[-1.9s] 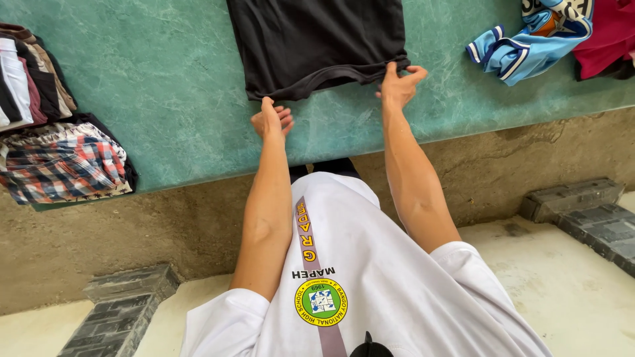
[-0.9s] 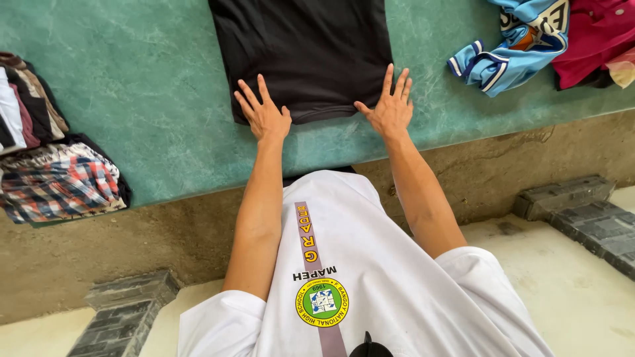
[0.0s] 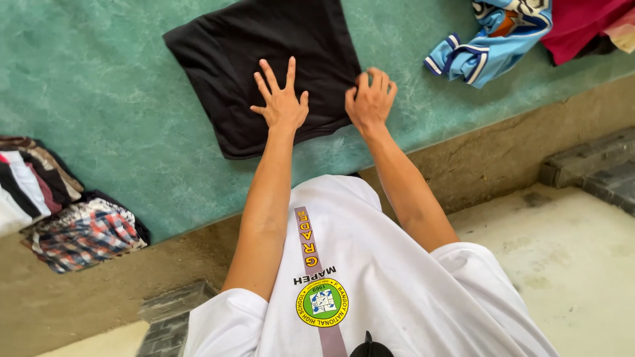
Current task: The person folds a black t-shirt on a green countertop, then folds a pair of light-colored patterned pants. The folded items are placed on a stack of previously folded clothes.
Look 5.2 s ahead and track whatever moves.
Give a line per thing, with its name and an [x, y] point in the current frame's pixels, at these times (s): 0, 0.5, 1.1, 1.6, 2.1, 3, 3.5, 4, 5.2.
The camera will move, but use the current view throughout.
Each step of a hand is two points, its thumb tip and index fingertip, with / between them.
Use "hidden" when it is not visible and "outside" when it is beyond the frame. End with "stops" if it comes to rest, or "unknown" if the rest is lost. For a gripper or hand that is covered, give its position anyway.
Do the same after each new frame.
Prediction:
black t-shirt: [266, 71] [287, 66] [286, 70] [274, 86] [283, 64] [277, 69] [250, 85] [251, 80] outside
left hand: [306, 95]/[292, 58] [242, 133]/[228, 134] [247, 147]/[242, 150] [300, 137]/[289, 95] [278, 94]/[250, 64] [343, 11]/[322, 8] [226, 50]/[220, 40] [218, 55]/[204, 42] outside
right hand: [354, 89]/[359, 80] [264, 96]/[251, 62] [223, 115]/[204, 79] [337, 118]/[348, 89] [349, 76]/[352, 43] [321, 71]/[327, 35] [269, 141]/[261, 113] [239, 140]/[238, 115] unknown

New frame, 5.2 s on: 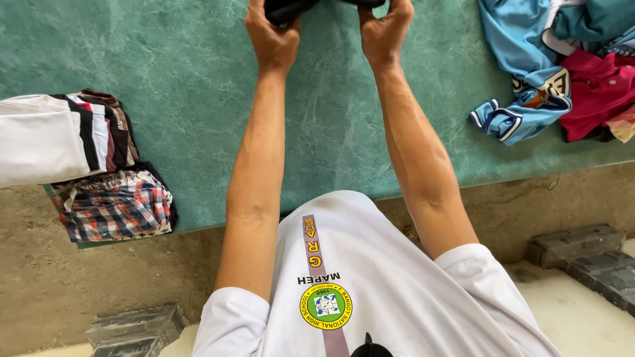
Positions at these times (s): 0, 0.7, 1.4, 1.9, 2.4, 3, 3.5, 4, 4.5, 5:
black t-shirt: [313, 4] [314, 95] [314, 82] [313, 82] [315, 82] [310, 85] [309, 88] [307, 89] [309, 88] [301, 80]
left hand: [296, 7]/outside [305, 124]/[298, 112] [288, 71]/[277, 54] [298, 91]/[276, 68] [292, 111]/[286, 110] [297, 105]/[289, 99] [291, 98]/[288, 98] [294, 84]/[285, 89] [283, 76]/[275, 77] [291, 87]/[278, 65]

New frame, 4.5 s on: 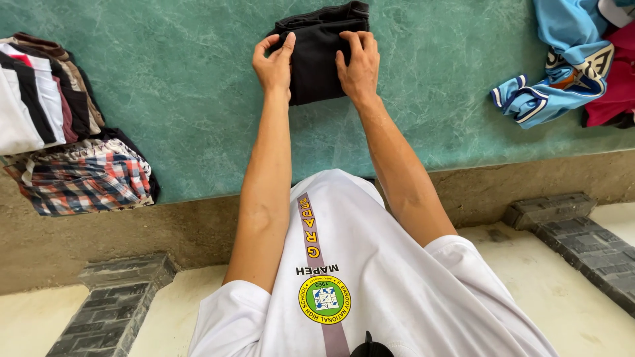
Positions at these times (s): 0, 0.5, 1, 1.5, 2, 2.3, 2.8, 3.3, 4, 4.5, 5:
black t-shirt: [319, 55] [313, 47] [316, 48] [341, 60] [336, 61] [333, 68] [329, 61] [341, 80] [328, 86] [321, 90] [314, 87]
left hand: [289, 37]/[278, 36] [299, 55]/[285, 26] [298, 68]/[301, 35] [323, 79]/[316, 48] [307, 72]/[300, 70] [326, 104]/[315, 75] [327, 104]/[321, 68] [300, 75]/[319, 79] [311, 83]/[288, 76] [298, 93]/[284, 93] [297, 101]/[272, 89]
right hand: [339, 52]/[343, 33] [315, 73]/[318, 34] [332, 72]/[350, 39] [373, 69]/[385, 54] [338, 134]/[323, 116] [332, 99]/[329, 67] [354, 72]/[378, 53] [313, 134]/[313, 116] [363, 84]/[380, 65] [351, 78]/[359, 61] [329, 96]/[324, 70]

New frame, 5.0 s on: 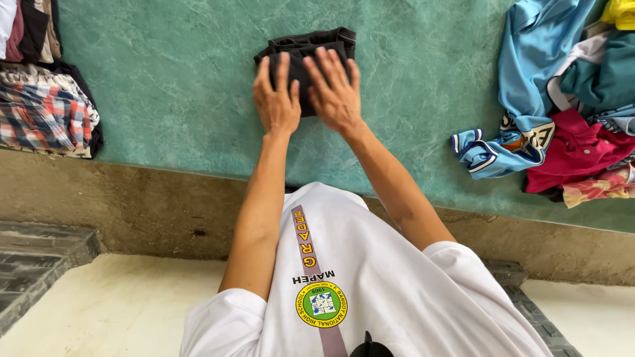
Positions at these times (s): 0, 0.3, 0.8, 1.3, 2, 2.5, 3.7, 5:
black t-shirt: [308, 69] [306, 78] [326, 85] [208, 66] outside outside outside [95, 109]
left hand: [288, 79]/[269, 59] [291, 86]/[274, 59] [305, 85]/[277, 79] [216, 59]/[219, 48] outside outside [61, 15]/outside [400, 162]/[410, 143]
right hand: [319, 82]/[321, 55] [329, 83]/[345, 54] [343, 84]/[370, 68] [264, 64]/[271, 55] outside outside [81, 20]/outside [399, 175]/[406, 167]

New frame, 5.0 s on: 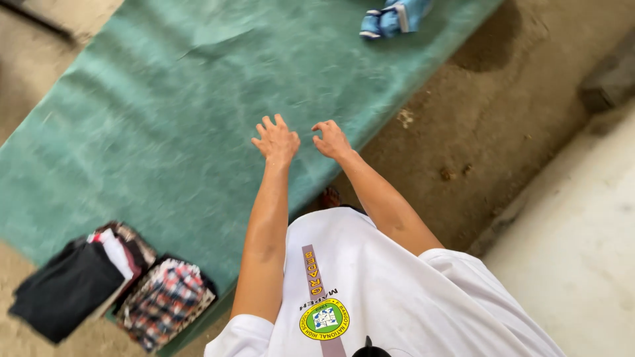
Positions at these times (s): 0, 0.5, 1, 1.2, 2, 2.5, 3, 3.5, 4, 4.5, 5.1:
light-colored patterned pants: hidden hidden hidden hidden outside outside outside [393, 27] [391, 52] [341, 114] [312, 133]
left hand: [290, 136]/[278, 121] [384, 60]/[384, 34] [416, 48]/[403, 26] [426, 38]/[404, 33] outside outside outside [346, 31]/[351, 44] [350, 33]/[360, 39] [288, 130]/[297, 135] [247, 187]/[241, 189]
right hand: [314, 139]/[314, 130] [411, 40]/[418, 38] outside outside outside [457, 2]/[448, 2] outside outside [381, 58]/[363, 28] [352, 82]/[349, 71] [293, 172]/[286, 151]

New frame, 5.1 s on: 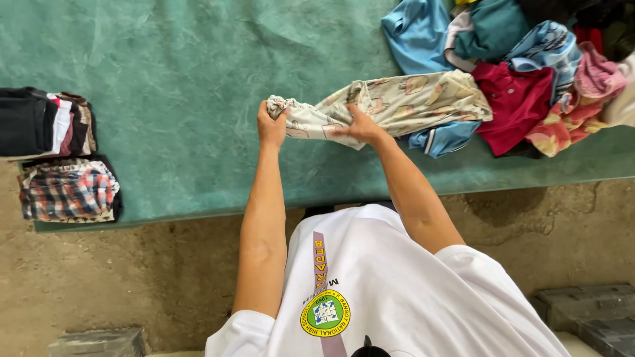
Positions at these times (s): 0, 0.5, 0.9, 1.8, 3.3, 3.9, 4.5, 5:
light-colored patterned pants: [382, 105] [379, 108] [338, 131] [286, 125] [279, 87] [289, 97] [288, 67] [289, 86]
left hand: [289, 106]/[281, 104] [305, 123]/[290, 111] [267, 123]/[263, 116] [230, 89]/[224, 84] [238, 60]/[209, 31] [262, 72]/[261, 53] [265, 42]/[252, 15] [258, 76]/[249, 54]
right hand: [336, 127]/[343, 105] [337, 106]/[342, 97] [299, 140]/[300, 146] [341, 89]/[343, 84] [326, 49]/[336, 26] [315, 59]/[316, 43] [309, 27]/outside [312, 81]/[319, 58]

